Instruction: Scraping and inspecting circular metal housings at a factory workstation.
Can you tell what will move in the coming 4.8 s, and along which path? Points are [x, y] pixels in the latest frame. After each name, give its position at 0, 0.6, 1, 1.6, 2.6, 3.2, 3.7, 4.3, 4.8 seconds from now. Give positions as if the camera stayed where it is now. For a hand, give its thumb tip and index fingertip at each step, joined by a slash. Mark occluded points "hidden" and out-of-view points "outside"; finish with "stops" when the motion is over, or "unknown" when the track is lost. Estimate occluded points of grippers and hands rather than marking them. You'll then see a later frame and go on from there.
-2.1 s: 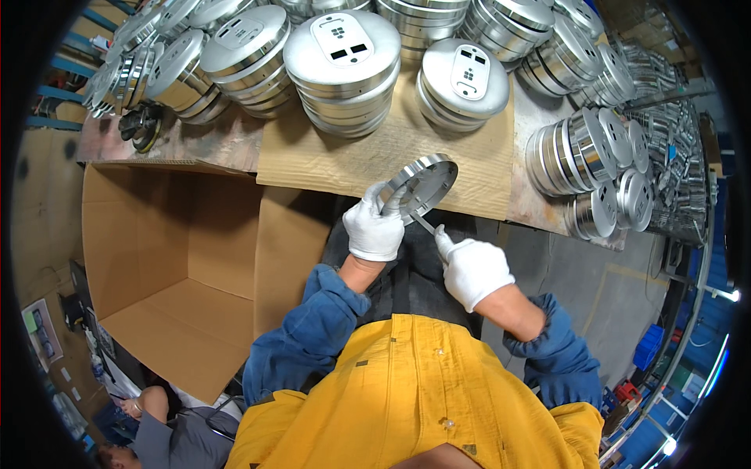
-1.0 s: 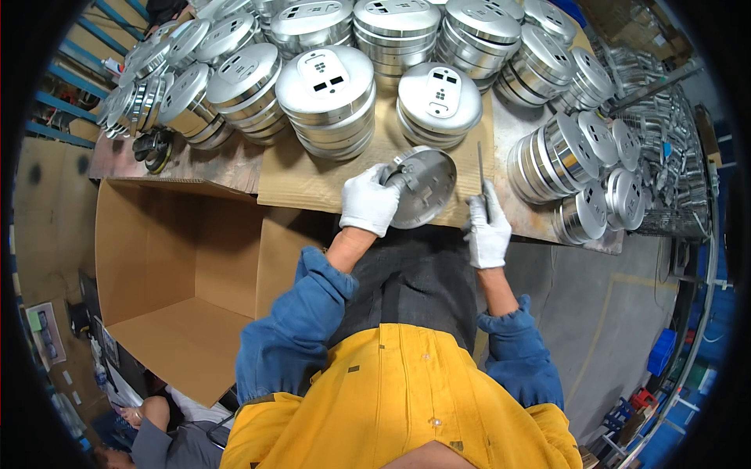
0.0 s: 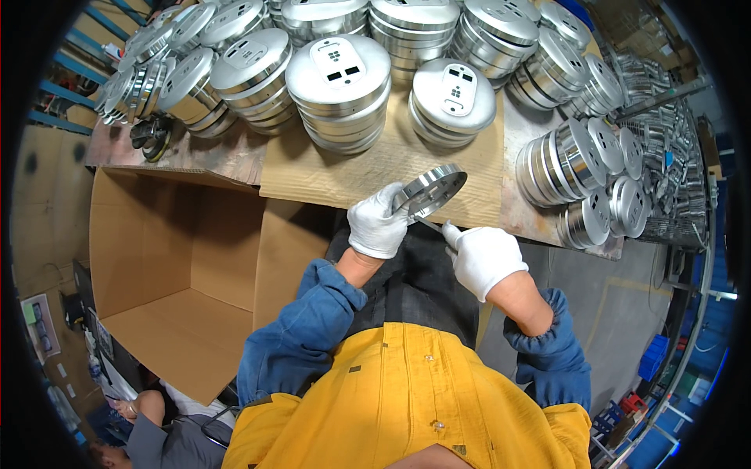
round silver metal housing: [429, 193] [420, 190] [412, 189] [417, 194] [405, 188] [419, 195] [413, 191] [439, 211] [414, 182]
thin metal scraper: [439, 230] [434, 230] [428, 239] [436, 237] [426, 238] [436, 233] [429, 235] [495, 203] [484, 217]
left hand: [410, 202]/[402, 187] [407, 191]/[389, 186] [394, 187]/[378, 187] [402, 198]/[386, 192] [391, 182]/[379, 183] [402, 199]/[386, 192] [399, 192]/[383, 188] [419, 199]/[403, 190] [402, 179]/[391, 171]
right hand: [458, 246]/[454, 233] [457, 256]/[448, 228] [441, 278]/[436, 242] [454, 260]/[447, 239] [441, 270]/[431, 239] [457, 258]/[448, 238] [451, 268]/[440, 238] [466, 220]/[486, 199] [479, 241]/[495, 206]

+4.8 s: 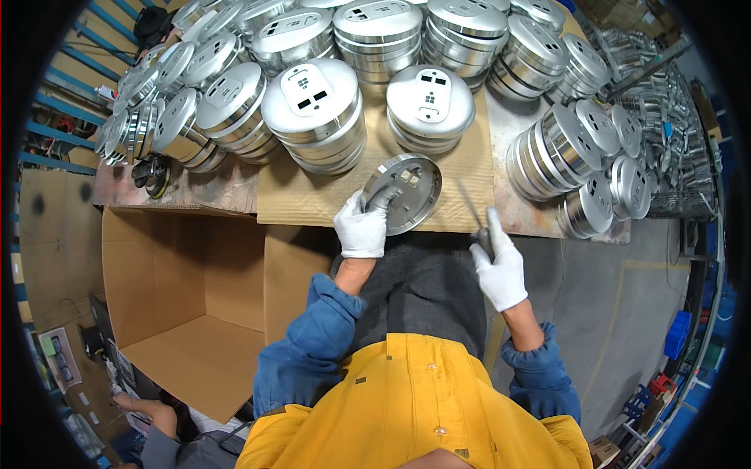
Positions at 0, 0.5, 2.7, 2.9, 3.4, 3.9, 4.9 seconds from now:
round silver metal housing: [402, 193] [412, 205] [411, 206] [408, 205] [402, 199] [407, 206] [405, 193]
thin metal scraper: [476, 220] [432, 242] [419, 237] [418, 234] [418, 246] [463, 222] [462, 228]
left hand: [390, 192]/[379, 185] [398, 211]/[383, 206] [400, 215]/[384, 211] [397, 208]/[384, 207] [387, 197]/[374, 197] [389, 202]/[380, 201] [393, 189]/[383, 184]
right hand: [474, 245]/[486, 207] [452, 264]/[443, 243] [443, 253]/[440, 244] [437, 245]/[439, 246] [437, 280]/[428, 248] [442, 244]/[460, 224] [470, 251]/[477, 212]

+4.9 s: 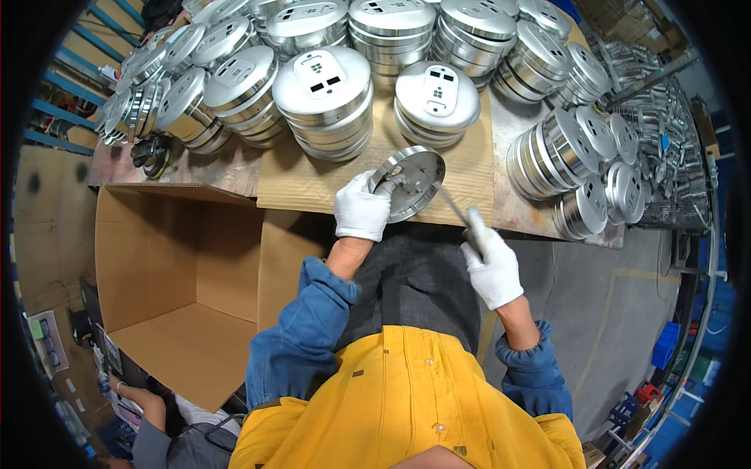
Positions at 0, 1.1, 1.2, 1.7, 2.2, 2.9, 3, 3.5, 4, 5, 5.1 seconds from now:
round silver metal housing: [407, 184] [416, 188] [413, 189] [404, 185] [405, 185] [412, 187] [412, 188] [416, 188] [418, 189] [398, 194] [395, 196]
thin metal scraper: [462, 220] [423, 219] [420, 217] [416, 233] [426, 236] [435, 232] [432, 232] [430, 224] [428, 226] [435, 237] [436, 238]
left hand: [396, 179]/[386, 175] [400, 189]/[390, 182] [400, 188]/[386, 182] [390, 183]/[378, 176] [388, 181]/[377, 176] [393, 188]/[383, 176] [394, 189]/[384, 177] [397, 192]/[387, 180] [400, 194]/[389, 185] [389, 197]/[376, 183] [385, 196]/[370, 183]
right hand: [470, 243]/[478, 206] [444, 240]/[442, 238] [444, 243]/[443, 241] [430, 265]/[423, 236] [438, 264]/[437, 230] [447, 255]/[447, 234] [447, 253]/[446, 234] [447, 243]/[448, 233] [447, 247]/[443, 229] [438, 262]/[441, 231] [438, 264]/[442, 233]

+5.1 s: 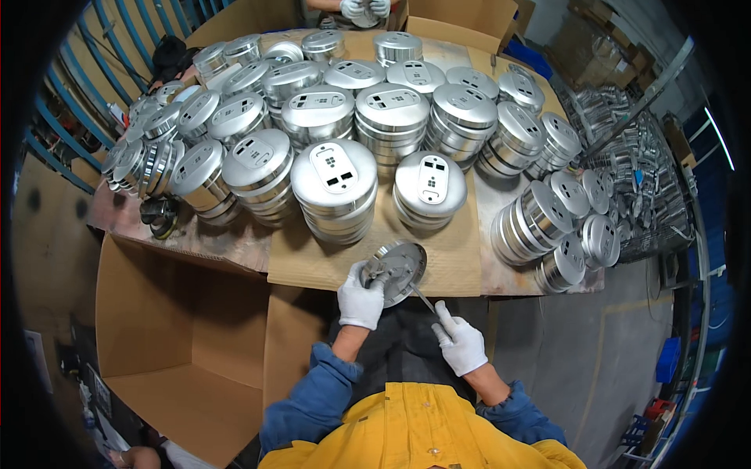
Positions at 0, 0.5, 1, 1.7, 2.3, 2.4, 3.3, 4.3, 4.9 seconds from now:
round silver metal housing: [394, 273] [395, 270] [401, 274] [411, 273] [397, 270] [396, 270] [386, 273] [392, 272] [395, 278]
thin metal scraper: [432, 308] [439, 306] [429, 306] [421, 300] [418, 308] [419, 308] [434, 306] [418, 311] [404, 314]
left hand: [386, 274]/[371, 263] [383, 267]/[367, 258] [384, 276]/[373, 262] [393, 280]/[386, 268] [381, 270]/[371, 260] [381, 272]/[363, 259] [377, 265]/[364, 260] [376, 267]/[367, 260] [385, 277]/[371, 273]
right hand: [435, 330]/[437, 304] [445, 322]/[450, 308] [448, 321]/[443, 305] [442, 313]/[436, 299] [435, 337]/[427, 311] [433, 331]/[428, 309] [439, 327]/[439, 304] [435, 330]/[428, 312] [423, 331]/[417, 316]

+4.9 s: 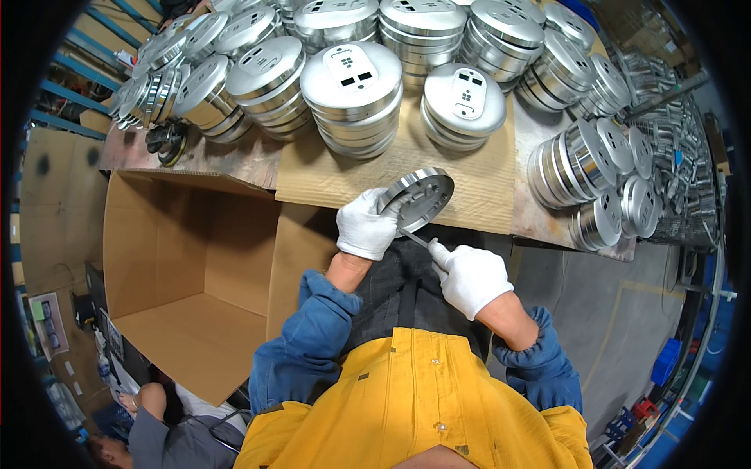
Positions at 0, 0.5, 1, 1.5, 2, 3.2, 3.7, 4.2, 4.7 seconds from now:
round silver metal housing: [417, 202] [413, 187] [411, 195] [430, 197] [411, 197] [424, 198] [416, 197] [406, 203] [432, 211]
thin metal scraper: [424, 244] [441, 239] [444, 235] [437, 232] [432, 237] [433, 231] [428, 236] [475, 235] [489, 235]
left hand: [405, 198]/[391, 194] [396, 187]/[384, 181] [402, 183]/[390, 179] [412, 203]/[405, 192] [404, 190]/[391, 187] [412, 202]/[404, 194] [404, 193]/[392, 191] [392, 192]/[383, 187] [407, 227]/[435, 212]
right hand: [443, 266]/[438, 248] [452, 262]/[451, 240] [462, 261]/[454, 237] [461, 254]/[452, 236] [448, 270]/[442, 242] [458, 250]/[450, 234] [449, 268]/[443, 242] [468, 251]/[481, 228] [483, 248]/[486, 236]

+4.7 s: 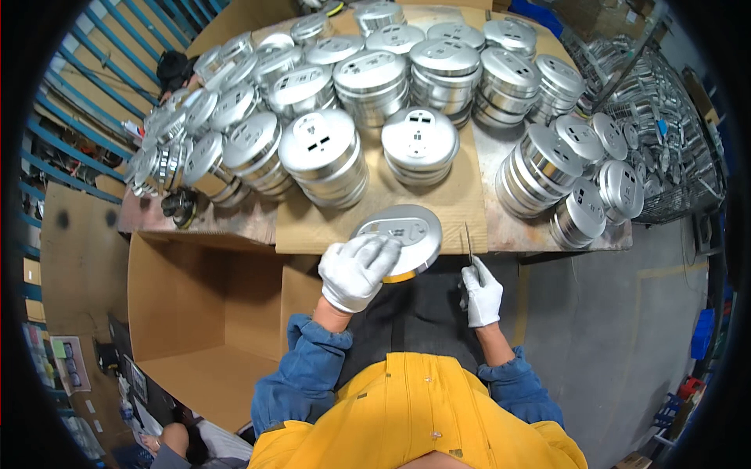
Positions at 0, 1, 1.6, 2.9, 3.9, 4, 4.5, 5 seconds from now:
round silver metal housing: [398, 242] [427, 130] [416, 135] [409, 137] [433, 127] [433, 127] [413, 136] [418, 134]
thin metal scraper: [471, 257] [477, 187] [461, 130] [458, 143] [515, 196] [496, 161] [453, 134] [470, 145]
left hand: [379, 259]/[397, 241] [431, 172]/[429, 133] [386, 130]/[367, 132] [385, 137]/[383, 133] [439, 142]/[410, 121] [391, 128]/[365, 122] [381, 125]/[372, 124] [408, 155]/[378, 143]
right hand: [465, 269]/[470, 258] [464, 183]/[473, 189] [443, 126]/[446, 131] [444, 137]/[442, 149] [535, 183]/[526, 185] [482, 157]/[480, 162] [439, 138]/[448, 136] [458, 153]/[468, 149]

